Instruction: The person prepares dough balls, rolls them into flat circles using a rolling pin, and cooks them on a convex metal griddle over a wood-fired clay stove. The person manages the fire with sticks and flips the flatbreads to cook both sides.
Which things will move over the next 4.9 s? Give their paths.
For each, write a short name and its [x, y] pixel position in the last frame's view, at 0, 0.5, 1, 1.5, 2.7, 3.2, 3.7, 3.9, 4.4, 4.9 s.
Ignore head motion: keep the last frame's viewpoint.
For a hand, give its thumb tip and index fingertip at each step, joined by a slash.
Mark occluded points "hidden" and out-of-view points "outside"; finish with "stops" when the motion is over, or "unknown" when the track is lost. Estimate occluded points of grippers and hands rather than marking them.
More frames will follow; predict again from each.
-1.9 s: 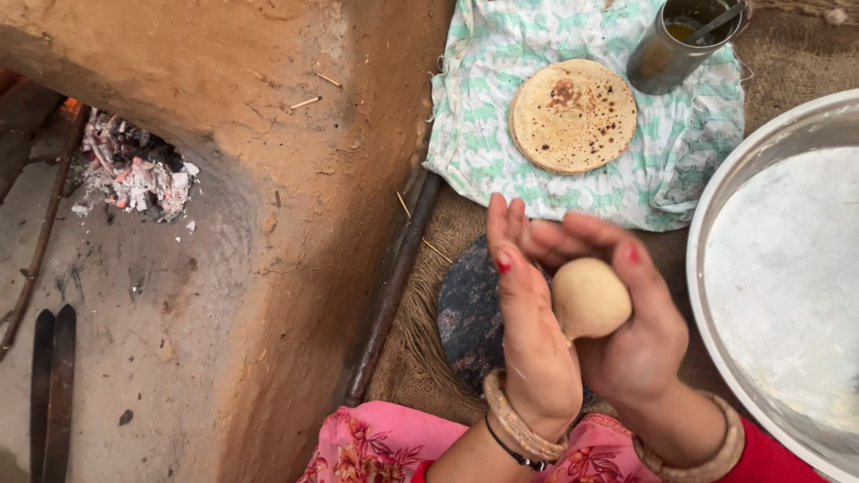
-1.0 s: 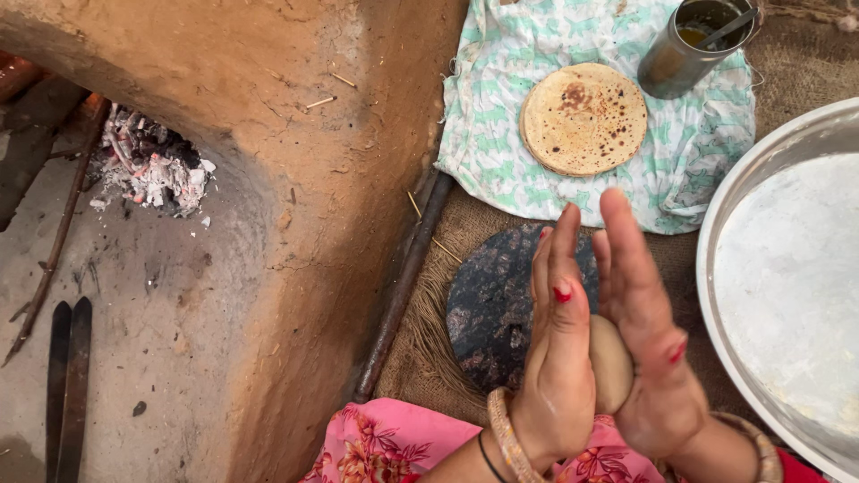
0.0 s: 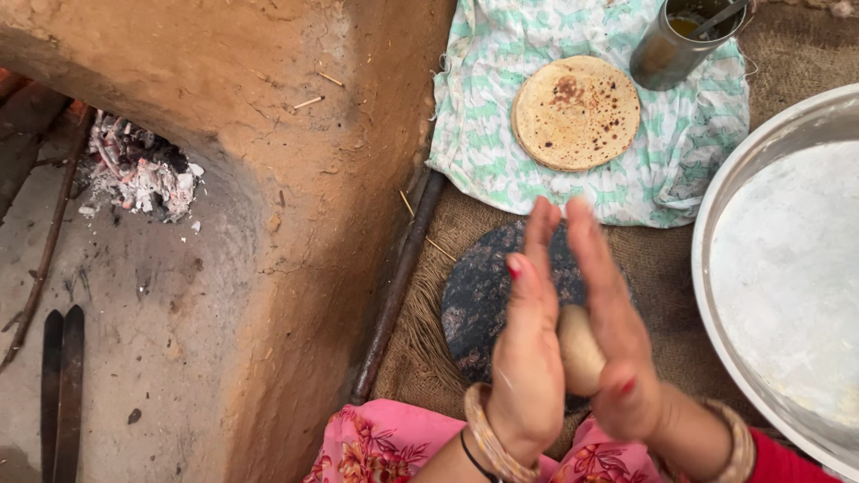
small round piece of dough: [580, 352] [564, 370] [567, 362] [557, 291] [680, 303] [787, 272] [806, 273] [806, 273] [806, 273] [789, 283]
wooden rolling pin: hidden hidden hidden hidden outside outside outside outside [787, 314] [768, 316]
left hand: [510, 270]/[542, 214] [504, 269]/[545, 222] [509, 257]/[548, 208] [449, 253]/[458, 220] [567, 271]/[586, 252] [775, 306]/[758, 274] [760, 309]/[744, 282] [778, 307]/[764, 276] [788, 288]/[811, 278] [755, 291]/[751, 288]
right hand: [631, 367]/[583, 216] [591, 407]/[548, 266] [591, 398]/[546, 252] [548, 305]/[556, 264] [670, 321]/[672, 282] [734, 325]/[764, 269] [852, 310]/outside outside [804, 376]/[802, 314] [761, 298]/[793, 274]

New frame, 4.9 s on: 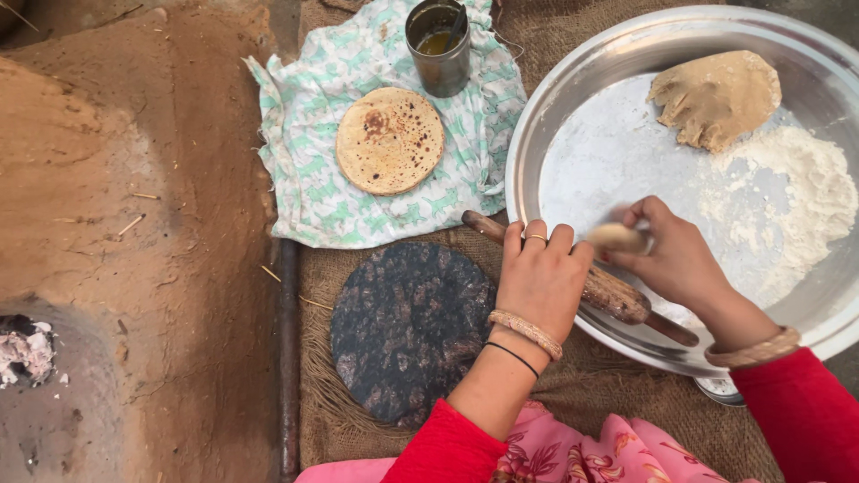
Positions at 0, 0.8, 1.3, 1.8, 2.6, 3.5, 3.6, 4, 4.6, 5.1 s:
small round piece of dough: [616, 239] [739, 161] [745, 165] [748, 176] [548, 278] [369, 344] [384, 355] [371, 359] [339, 360] [339, 360]
wooden rolling pin: [591, 282] [595, 286] [599, 290] [588, 302] [518, 397] [460, 435] [459, 435] [453, 445] [434, 374] [411, 333]
left hand: [576, 262]/[576, 259] [576, 266]/[578, 264] [579, 270]/[581, 267] [565, 284]/[567, 279] [502, 387]/[507, 376] [435, 442]/[444, 421] [435, 442]/[443, 422] [432, 444]/[440, 420] [409, 406]/[402, 370] [352, 316]/[345, 322]
right hand: [612, 256]/[630, 225] [742, 166]/[759, 155] [711, 186]/[740, 161] [737, 185]/[779, 157] [555, 281]/[569, 244] [433, 354]/[424, 294] [435, 363]/[435, 318] [450, 388]/[421, 340] [489, 332]/[489, 316] [464, 286]/[451, 245]

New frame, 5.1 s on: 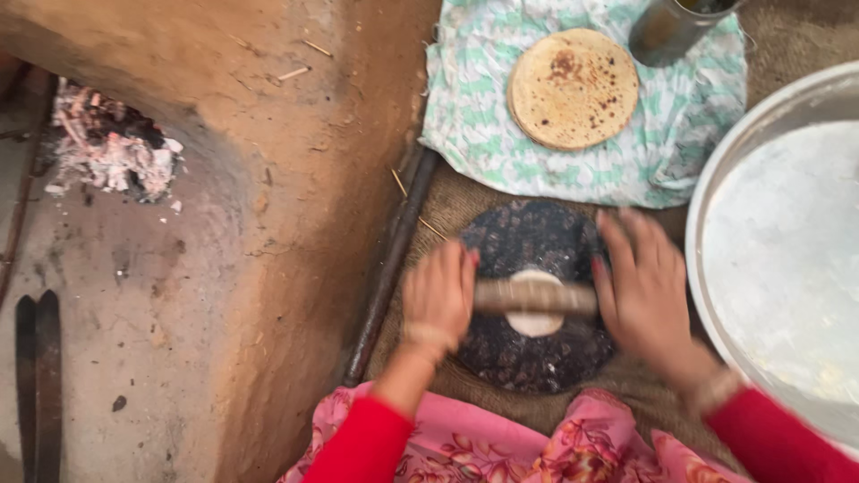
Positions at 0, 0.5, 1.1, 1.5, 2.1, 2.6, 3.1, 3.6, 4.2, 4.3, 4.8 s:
small round piece of dough: [536, 303] [536, 303] [536, 303] [542, 330] [549, 319] [549, 319] [549, 319] [542, 335] [539, 310] stops
wooden rolling pin: [533, 297] [531, 278] [536, 303] [511, 344] [548, 331] [552, 341] [541, 289] [547, 391] [542, 295] [534, 272] [544, 319]
left hand: [472, 257]/[459, 260] [468, 235]/[459, 235] [472, 269]/[471, 265] [480, 324]/[480, 308] [482, 286]/[474, 287] [483, 308]/[480, 298] [472, 236]/[466, 233] [483, 359]/[486, 346] [475, 243]/[463, 235] [468, 209]/[457, 203] [478, 276]/[473, 268]
right hand: [601, 270]/[608, 224] [597, 246]/[604, 199] [602, 276]/[611, 233] [540, 337]/[542, 305] [612, 270]/[618, 258] [613, 284]/[625, 268] [608, 221]/[618, 207] [547, 315]/[557, 289] [599, 234]/[615, 224] [592, 201]/[607, 188] [602, 277]/[622, 271]

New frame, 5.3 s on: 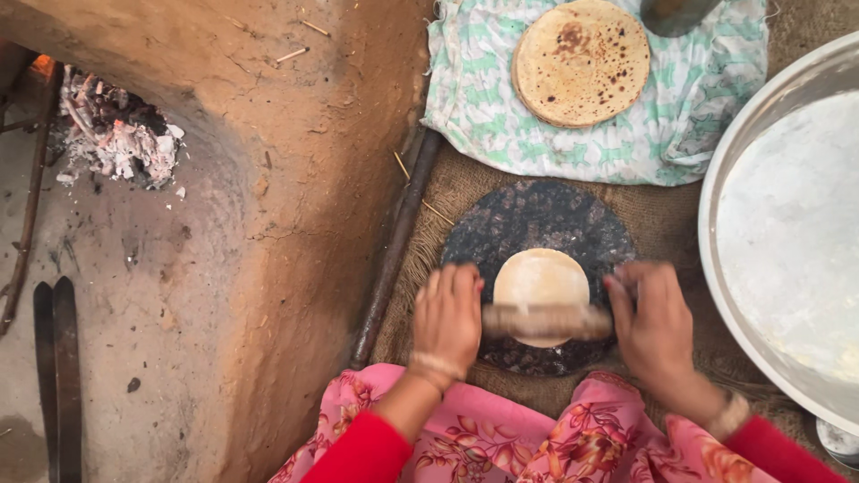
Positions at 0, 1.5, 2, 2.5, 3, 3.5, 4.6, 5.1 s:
wooden rolling pin: [546, 321] [544, 381] [532, 256] [542, 310] [532, 239] [540, 319] [540, 343] [528, 245]
left hand: [477, 285]/[473, 279] [475, 346]/[475, 336] [465, 201]/[451, 182] [472, 273]/[466, 259] [464, 176]/[451, 155] [470, 300]/[474, 282] [469, 319]/[465, 313] [464, 185]/[449, 179]
right hand: [608, 285]/[627, 278] [550, 289]/[557, 283] [610, 190]/[611, 174] [625, 272]/[620, 254] [613, 172]/[610, 150] [625, 291]/[615, 267] [605, 301]/[621, 291] [603, 174]/[614, 164]

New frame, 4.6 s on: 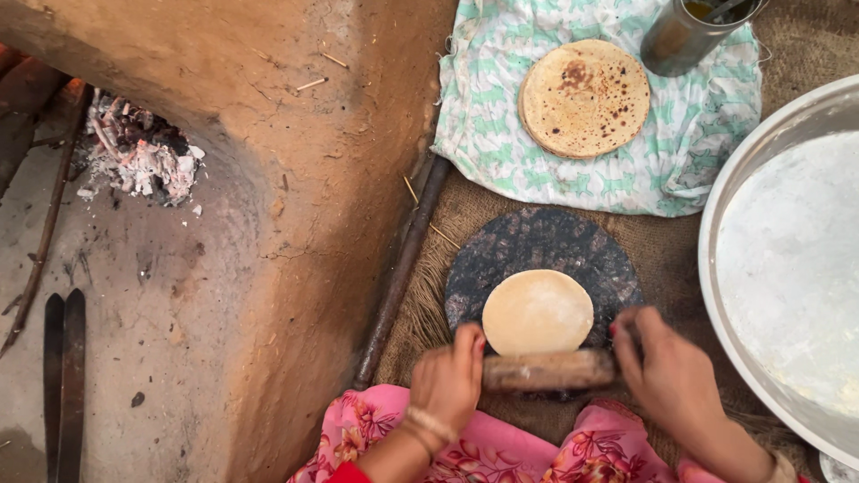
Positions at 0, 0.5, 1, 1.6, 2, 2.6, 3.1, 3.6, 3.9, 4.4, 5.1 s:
small round piece of dough: [538, 314] [538, 314] [538, 314] [538, 314] [538, 314] [520, 335] [528, 302] [528, 302] [528, 302] [528, 302] [527, 309]
wooden rolling pin: [548, 370] [538, 273] [547, 351] [537, 313] [542, 362] [559, 420] [538, 331] [535, 300] [535, 358] [531, 276] [539, 392]
left hand: [477, 343]/[473, 337] [476, 212]/[461, 205] [484, 325]/[476, 313] [470, 274]/[463, 270] [479, 351]/[481, 339] [493, 384]/[494, 373] [480, 287]/[461, 283] [474, 252]/[463, 248] [474, 328]/[467, 318] [471, 215]/[465, 200] [473, 368]/[479, 344]
right hand: [612, 330]/[628, 321] [612, 206]/[622, 197] [623, 307]/[634, 293] [606, 258]/[613, 248] [603, 312]/[595, 288] [538, 323]/[540, 312] [615, 290]/[616, 283] [620, 253]/[619, 238] [629, 328]/[632, 307] [618, 227]/[623, 206] [559, 293]/[569, 251]

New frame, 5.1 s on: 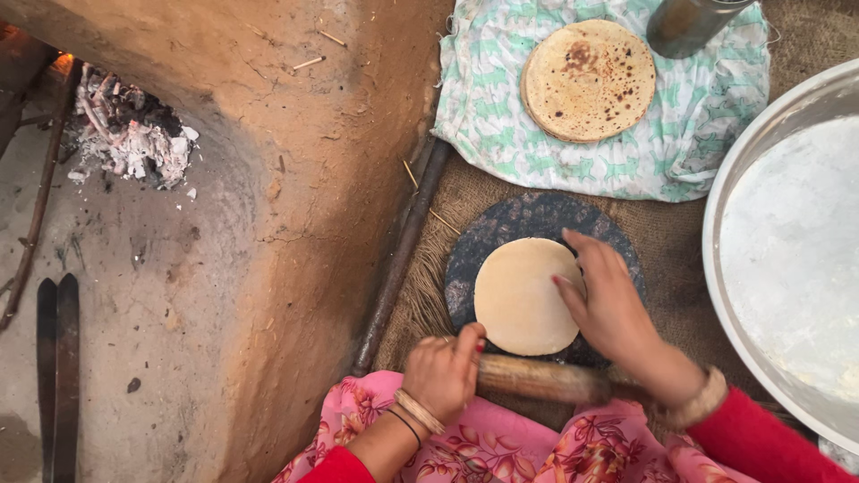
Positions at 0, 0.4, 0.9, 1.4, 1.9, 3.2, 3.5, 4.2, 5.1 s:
small round piece of dough: [529, 297] [513, 320] [536, 288] [536, 288] [536, 288] [519, 304] [521, 322] [518, 296] [518, 296]
wooden rolling pin: [541, 380] [550, 404] [550, 343] [544, 279] [533, 317] [547, 406] [537, 420] [534, 257] [515, 257]
left hand: [475, 356]/[480, 332] [485, 370]/[486, 353] [483, 309]/[475, 308] [478, 227]/[469, 221] [470, 284]/[461, 268] [480, 373]/[485, 359] [469, 377]/[473, 363] [464, 206]/[460, 188] [453, 200]/[447, 183]
right hand: [561, 281]/[572, 238] [531, 309]/[533, 296] [632, 310]/[640, 296] [630, 233]/[628, 220] [624, 287]/[620, 270] [536, 287]/[540, 274] [559, 310]/[561, 294] [614, 197]/[619, 186] [603, 198]/[603, 177]

